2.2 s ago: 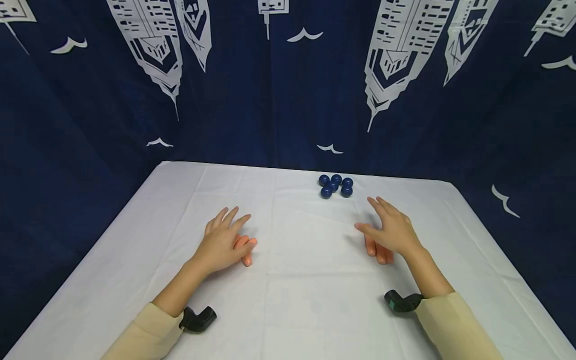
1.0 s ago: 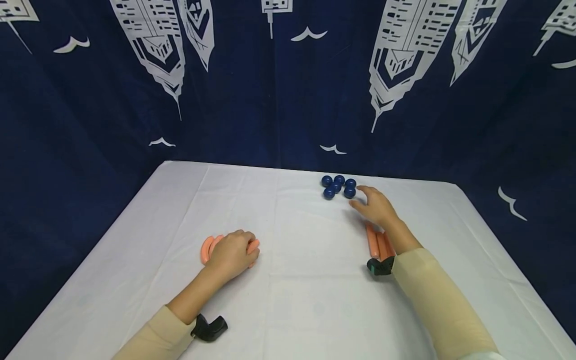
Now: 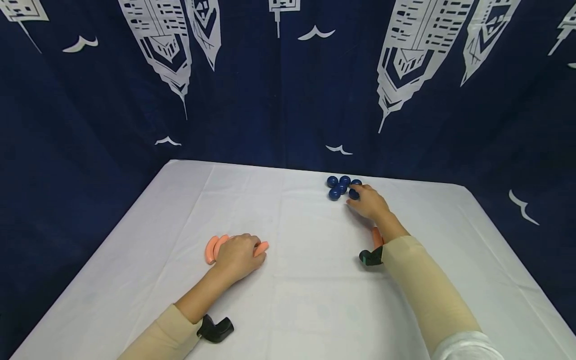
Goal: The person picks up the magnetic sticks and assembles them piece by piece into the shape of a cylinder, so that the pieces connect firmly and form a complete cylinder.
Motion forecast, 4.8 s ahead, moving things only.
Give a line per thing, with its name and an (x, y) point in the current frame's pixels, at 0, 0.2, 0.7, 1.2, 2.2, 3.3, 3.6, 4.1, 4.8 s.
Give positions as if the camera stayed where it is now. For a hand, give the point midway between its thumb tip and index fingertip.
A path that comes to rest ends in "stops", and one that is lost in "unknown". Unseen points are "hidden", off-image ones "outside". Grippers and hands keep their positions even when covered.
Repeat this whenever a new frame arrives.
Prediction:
curved peach magnetic stick: (259, 249) (260, 249) (260, 249) (261, 249) (283, 236) (302, 223) (307, 225) (312, 225) (316, 227)
dark blue magnetic ball: (354, 194) (354, 195) (357, 200) (358, 203) (353, 208) (346, 218) (340, 222) (332, 226) (333, 228)
left hand: (265, 254) (265, 254) (266, 254) (266, 251) (289, 238) (309, 224) (315, 225) (319, 225) (323, 226)
right hand: (356, 193) (357, 193) (360, 200) (360, 203) (355, 207) (347, 216) (341, 221) (334, 225) (334, 227)

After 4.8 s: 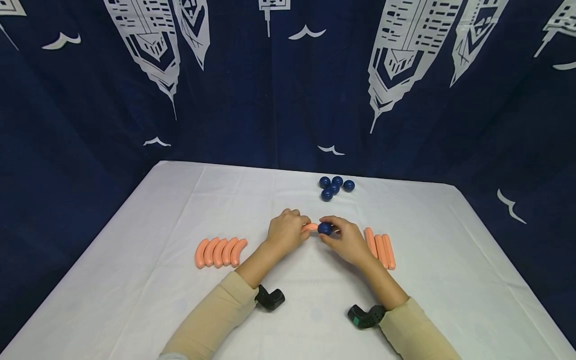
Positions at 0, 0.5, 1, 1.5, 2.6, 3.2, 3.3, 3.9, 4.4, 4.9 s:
left hand: (315, 227) (317, 228) (317, 230) (318, 230) (318, 231) (304, 236) (297, 240) (251, 255) stops

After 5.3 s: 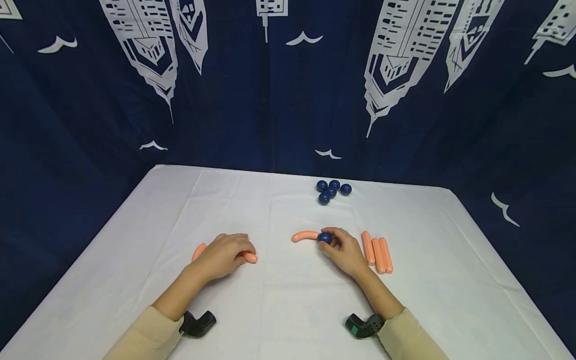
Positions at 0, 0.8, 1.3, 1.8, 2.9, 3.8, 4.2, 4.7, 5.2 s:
curved peach magnetic stick: (248, 256) (272, 249) (286, 256) (305, 261) (322, 259) stops
left hand: (259, 259) (283, 251) (296, 259) (314, 264) (331, 256) stops

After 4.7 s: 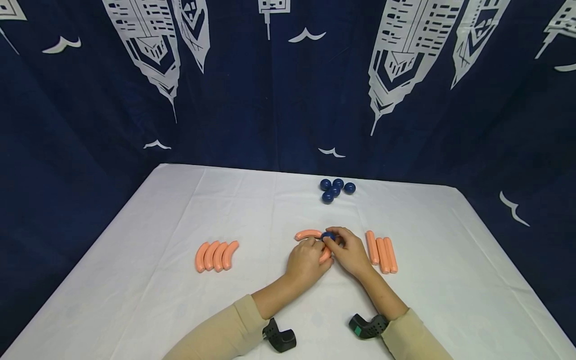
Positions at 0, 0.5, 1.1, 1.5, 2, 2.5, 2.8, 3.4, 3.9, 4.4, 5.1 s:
curved peach magnetic stick: (309, 233) (310, 235) (316, 239) (316, 242) (313, 247) (319, 259) (319, 259) (319, 264) (319, 269) (305, 268) (303, 267)
curved peach magnetic stick: (326, 256) (327, 259) (334, 263) (340, 263) (338, 243) (340, 239) (339, 239) (336, 240) (325, 240) (305, 239) (302, 238)
dark blue magnetic ball: (328, 237) (329, 238) (328, 238) (327, 237) (322, 237) (320, 236) (319, 236) (316, 239) (306, 247) (289, 250) (286, 249)
left hand: (334, 254) (333, 257) (326, 243) (326, 241) (322, 242) (323, 236) (326, 236) (328, 235) (320, 245) (304, 248) (300, 248)

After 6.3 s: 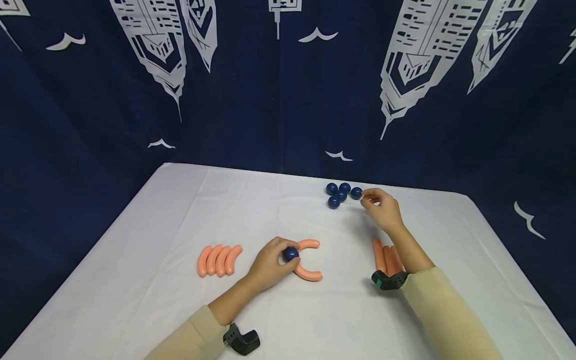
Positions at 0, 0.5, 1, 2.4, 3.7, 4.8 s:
dark blue magnetic ball: (356, 193) (356, 193) (356, 193) (359, 196) (344, 235) (329, 249)
right hand: (370, 196) (369, 188) (366, 192) (366, 195) (349, 233) (334, 249)

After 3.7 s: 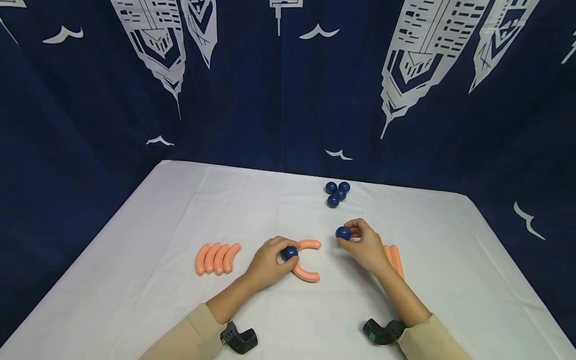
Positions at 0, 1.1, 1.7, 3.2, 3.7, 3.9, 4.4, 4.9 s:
dark blue magnetic ball: (343, 234) (328, 248) stops
right hand: (348, 232) (333, 248) (331, 250) (339, 224) (343, 202) (342, 201) stops

